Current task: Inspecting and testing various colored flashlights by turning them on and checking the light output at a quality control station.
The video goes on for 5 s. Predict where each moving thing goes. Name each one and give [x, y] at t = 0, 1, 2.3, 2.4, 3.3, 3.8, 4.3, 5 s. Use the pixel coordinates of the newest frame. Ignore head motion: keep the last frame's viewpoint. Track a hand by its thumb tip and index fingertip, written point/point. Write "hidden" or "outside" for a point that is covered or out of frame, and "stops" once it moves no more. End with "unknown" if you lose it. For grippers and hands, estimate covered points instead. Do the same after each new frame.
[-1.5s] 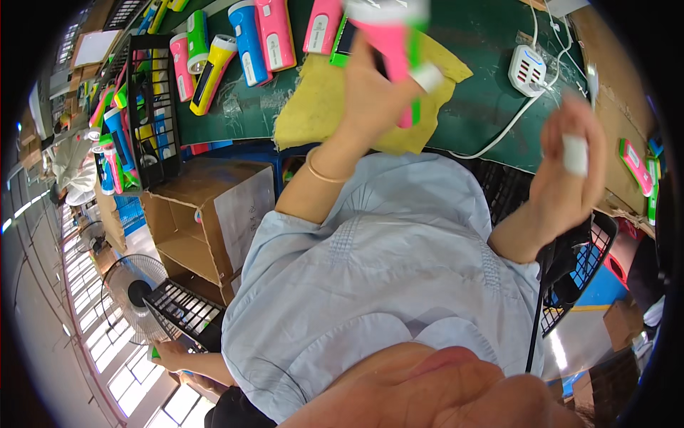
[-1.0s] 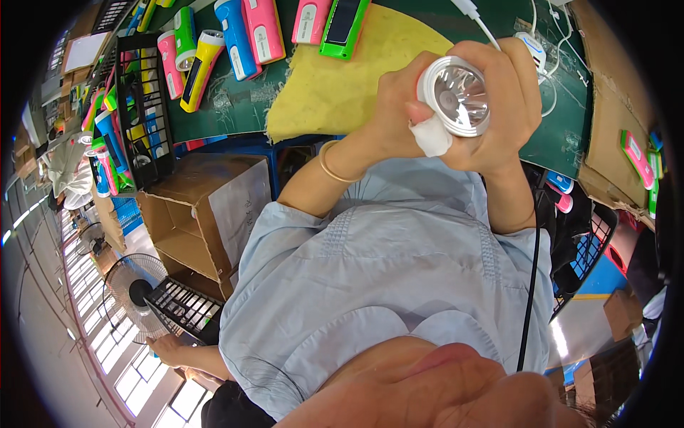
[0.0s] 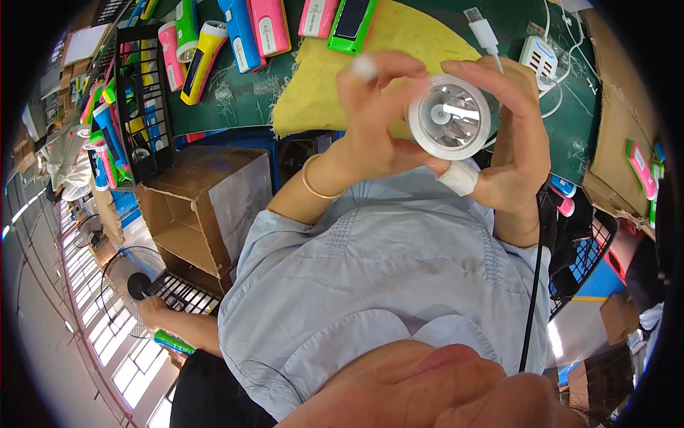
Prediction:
pink and green flashlight: [448, 116] [456, 109] [433, 64] [435, 59] [422, 34] [601, 55] hidden hidden
yellow flashlight with green back: hidden hidden hidden hidden hidden hidden outside [570, 152]
white USB charging cable: [489, 45] [492, 47] [508, 99] [505, 104] [533, 105] [528, 111] [504, 44] [473, 149]
left hand: [461, 155]/[442, 97] [441, 130]/[465, 131] [485, 88]/[465, 64] [482, 68]/[465, 48] outside outside outside [428, 107]/[444, 78]
right hand: [429, 151]/[463, 73] [432, 151]/[464, 53] [511, 28]/[474, 15] [493, 40]/[466, 25] [435, 82]/[444, 65] [578, 67]/[596, 71] [491, 65]/[480, 56] [496, 69]/[497, 38]

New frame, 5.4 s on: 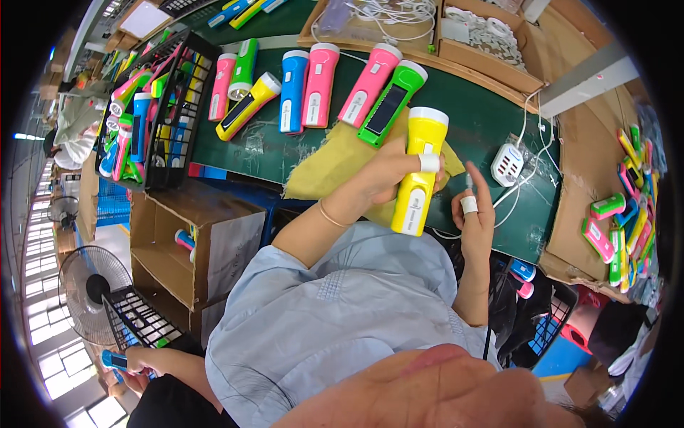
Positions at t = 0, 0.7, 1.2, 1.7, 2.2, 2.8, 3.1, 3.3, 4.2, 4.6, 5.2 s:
yellow flashlight with green back: [420, 171] [411, 133] [421, 158] [414, 153] [428, 182] [426, 160] [424, 160] [429, 155] [419, 139] [557, 151] [610, 158]
white USB charging cable: [469, 187] [475, 175] [439, 162] [430, 254] [502, 193] [455, 175] [446, 165] [447, 165] [493, 201] [486, 214] [465, 160]
left hand: [437, 152]/[437, 149] [450, 97]/[413, 55] [431, 103]/[446, 118] [391, 98]/[439, 108] [433, 211]/[429, 150] [439, 186]/[427, 122] [439, 184]/[428, 139] [443, 180]/[431, 137] [388, 82]/[429, 99] [390, 79]/[411, 90] [300, 2]/[291, 2]
right hand: [468, 194]/[465, 173] [471, 176]/[465, 161] [451, 166]/[447, 157] [416, 238]/[423, 216] [449, 196]/[452, 177] [454, 185]/[454, 189] [448, 173]/[453, 177] [446, 169]/[455, 174] [419, 161]/[418, 138] [558, 174]/[544, 163] [463, 176]/[451, 161]

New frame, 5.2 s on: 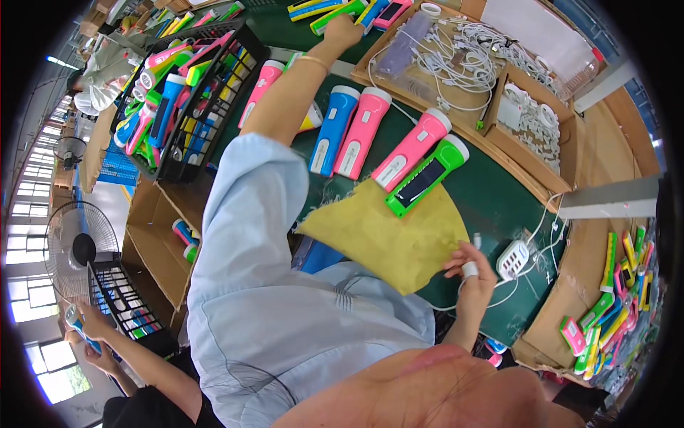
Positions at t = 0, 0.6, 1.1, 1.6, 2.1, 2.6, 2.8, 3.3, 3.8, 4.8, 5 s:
blue and yellow flashlight: [372, 13] [472, 130] [437, 282] [449, 267] [456, 288] [446, 313] [447, 304] [449, 278] [441, 282] [441, 280] [421, 252]
white USB charging cable: [477, 246] [491, 291] [475, 298] [460, 272] [505, 227] [477, 231] [475, 226] [461, 308] [473, 266] [474, 300] [477, 259]
left hand: [364, 27]/[354, 24] [443, 145]/[445, 154] [446, 251]/[454, 236] [462, 213]/[467, 221] [458, 277]/[453, 239] [444, 302]/[449, 268] [440, 297]/[447, 263] [464, 243]/[459, 236] [457, 238]/[454, 239] [459, 251]/[461, 216] [469, 207]/[451, 162]
right hand: [470, 260]/[463, 243] [480, 223]/[473, 203] [422, 280]/[431, 259] [456, 277]/[457, 261] [496, 245]/[488, 231] [474, 259]/[465, 245] [469, 251]/[463, 246] [490, 256]/[483, 244] [475, 265]/[466, 257] [505, 235]/[501, 214] [479, 263]/[476, 245]

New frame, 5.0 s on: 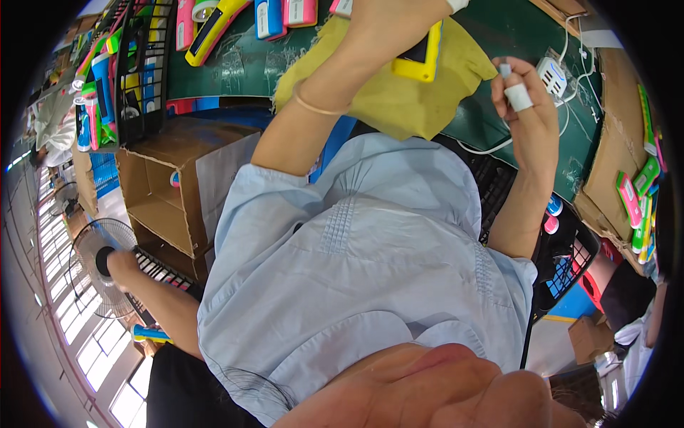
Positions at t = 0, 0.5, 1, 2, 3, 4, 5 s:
blue and yellow flashlight: [419, 48] [437, 48] [448, 56] [413, 50] [444, 148] [439, 75] [439, 56]
white USB charging cable: [506, 75] [472, 56] [490, 66] [523, 129] [527, 129] [485, 77] [473, 51]
left hand: outside outside/[460, 13] outside/[470, 3] outside [455, 160]/[480, 107] [469, 99]/[467, 26] outside
right hand: [511, 79]/[498, 58] [481, 67]/[480, 55] [493, 84]/[492, 72] [441, 137]/[436, 110] [441, 126]/[457, 86] [489, 91]/[480, 91] [453, 79]/[448, 55]

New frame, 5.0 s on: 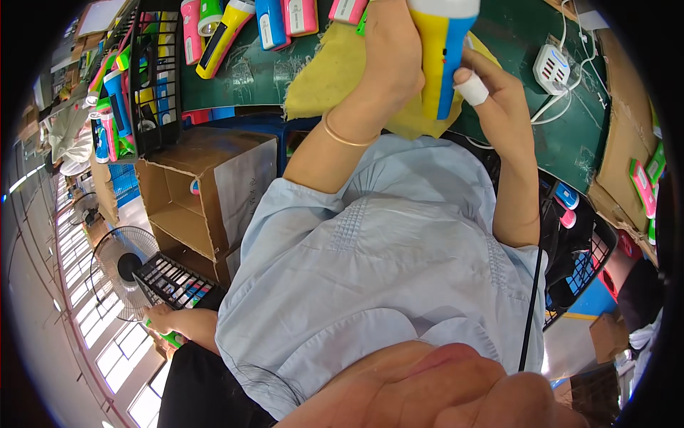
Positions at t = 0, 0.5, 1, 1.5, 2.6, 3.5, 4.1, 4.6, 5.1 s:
blue and yellow flashlight: [442, 53] [419, 46] [507, 26] [638, 156] stops
green flashlight with yellow back: hidden hidden hidden hidden [448, 34] [415, 30] [438, 45] [442, 54] [441, 57]
white USB charging cable: [470, 45] [529, 103] [489, 144] [528, 121] [503, 96] [510, 62] [469, 42] [471, 55] [465, 174]
left hand: outside outside outside outside [464, 5]/[471, 13] outside outside outside outside
right hand: [453, 76]/[447, 52] [434, 73]/[425, 59] [513, 58]/[541, 55] [551, 77]/[536, 57] [495, 107]/[485, 98] [515, 68]/[504, 53] [478, 54]/[470, 41] [474, 57]/[468, 48] [450, 152]/[454, 116]

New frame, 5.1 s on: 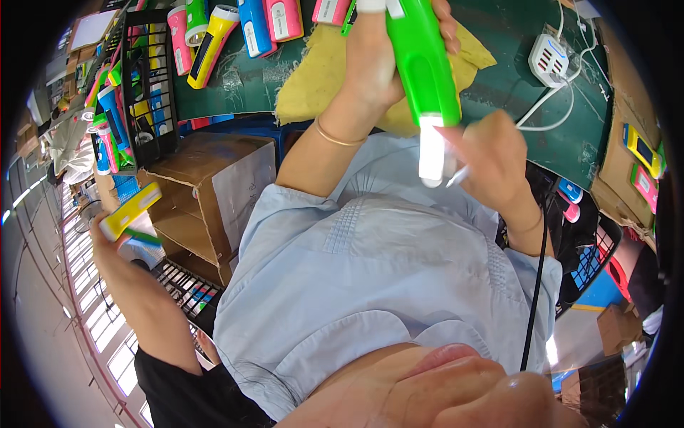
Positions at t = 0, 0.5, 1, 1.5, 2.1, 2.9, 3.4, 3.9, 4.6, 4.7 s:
green flashlight with yellow back: [423, 59] [467, 133] [440, 71] [438, 76] [408, 54] [421, 47] outside hidden hidden hidden
blue flashlight with white rim: hidden hidden hidden hidden hidden hidden hidden hidden [429, 53] [442, 58]
white USB charging cable: [457, 178] [543, 99] [512, 102] [467, 77] [551, 76] [463, 40] [499, 135] [550, 102] [479, 58] [489, 64]
left hand: outside [456, 144]/[478, 83] [469, 106]/[430, 32] [465, 97]/[437, 29] outside/[413, 6] outside outside outside [449, 63]/[441, 31] [462, 56]/[455, 31]
right hand: [442, 155]/[443, 118] [475, 99]/[473, 74] [511, 106]/[504, 108] [476, 88]/[481, 88] [537, 93]/[526, 51] [438, 66]/[438, 54] [538, 44]/[514, 34] [603, 83]/[601, 65] [420, 101]/[452, 55] [431, 106]/[460, 61]

